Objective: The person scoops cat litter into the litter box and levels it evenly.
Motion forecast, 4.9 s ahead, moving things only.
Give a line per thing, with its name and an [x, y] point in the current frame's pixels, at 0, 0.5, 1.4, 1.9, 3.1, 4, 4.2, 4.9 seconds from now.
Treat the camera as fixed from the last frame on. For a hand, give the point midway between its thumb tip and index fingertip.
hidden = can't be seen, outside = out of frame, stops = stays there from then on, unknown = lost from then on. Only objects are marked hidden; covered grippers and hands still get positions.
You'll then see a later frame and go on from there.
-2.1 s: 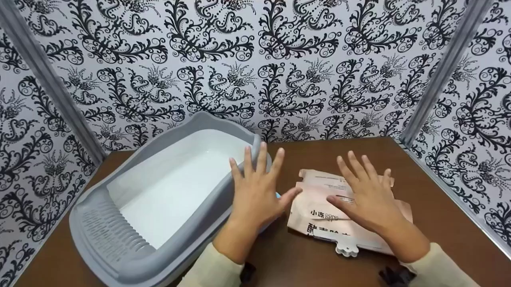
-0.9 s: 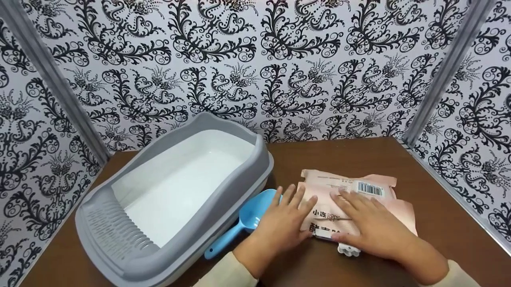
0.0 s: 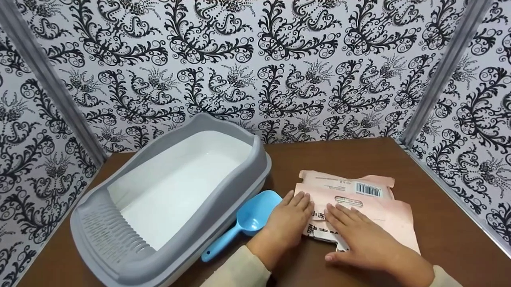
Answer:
white bag clip: [342, 245] [342, 245] [338, 236] [339, 236] [339, 235] [322, 274] [318, 277] [313, 277]
right hand: [327, 236] [332, 235] [336, 229] [340, 235] [347, 243] [330, 282] [326, 285] [315, 284]

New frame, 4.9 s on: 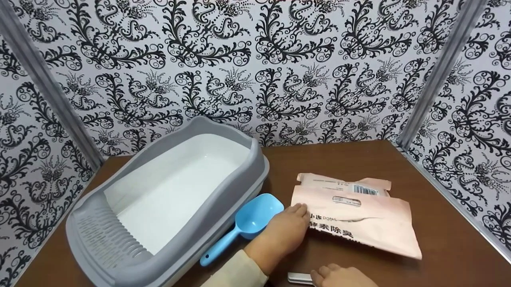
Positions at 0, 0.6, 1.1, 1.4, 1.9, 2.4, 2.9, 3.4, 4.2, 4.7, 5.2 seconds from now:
white bag clip: [311, 281] [312, 281] [324, 282] stops
right hand: outside outside [313, 286] [316, 275] [328, 237] [360, 199] [386, 193] [393, 210] [396, 226] [394, 226] unknown

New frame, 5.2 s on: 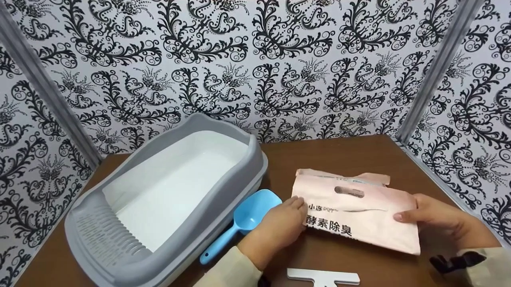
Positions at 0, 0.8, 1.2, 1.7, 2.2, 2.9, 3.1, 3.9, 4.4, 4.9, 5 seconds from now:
pink cat litter bag: [350, 210] [350, 209] [350, 209] [347, 211] [345, 215] [344, 225] stops
left hand: [305, 218] [300, 219] [298, 219] [292, 213] [291, 203] [308, 237] [308, 240] [301, 244] stops

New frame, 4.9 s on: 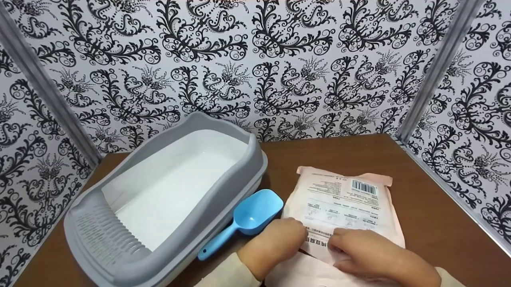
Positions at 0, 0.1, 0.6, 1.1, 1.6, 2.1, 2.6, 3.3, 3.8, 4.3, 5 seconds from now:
left hand: [300, 243] [302, 243] [306, 242] [307, 239] [310, 238] [313, 243] [311, 247] [316, 249] [316, 247] [316, 244] [316, 249]
right hand: [338, 263] [336, 262] [331, 259] [339, 256] [337, 255] [338, 249] [338, 249] [341, 243] [346, 238] [349, 228] [347, 212]

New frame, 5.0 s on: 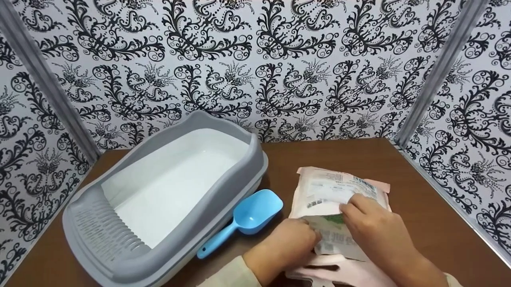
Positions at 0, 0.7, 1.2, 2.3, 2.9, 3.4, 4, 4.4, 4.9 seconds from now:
left hand: [315, 250] [307, 246] [307, 251] [305, 248] [294, 250] [268, 231] [240, 231] [233, 241] [229, 239]
right hand: [347, 214] [339, 206] [335, 210] [330, 210] [326, 214] stops

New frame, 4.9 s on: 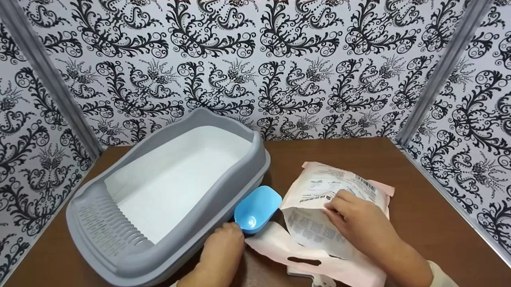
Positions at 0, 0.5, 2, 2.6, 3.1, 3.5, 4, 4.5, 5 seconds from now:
blue plastic scoop: [247, 218] [247, 219] [269, 236] [268, 234] [268, 233] [270, 233] [278, 228] [292, 223] [294, 222]
left hand: [231, 236] [231, 237] [251, 243] [251, 238] [251, 235] [253, 232] [265, 223] [281, 221] [284, 222]
right hand: [327, 213] [327, 212] [319, 208] [314, 206] stops

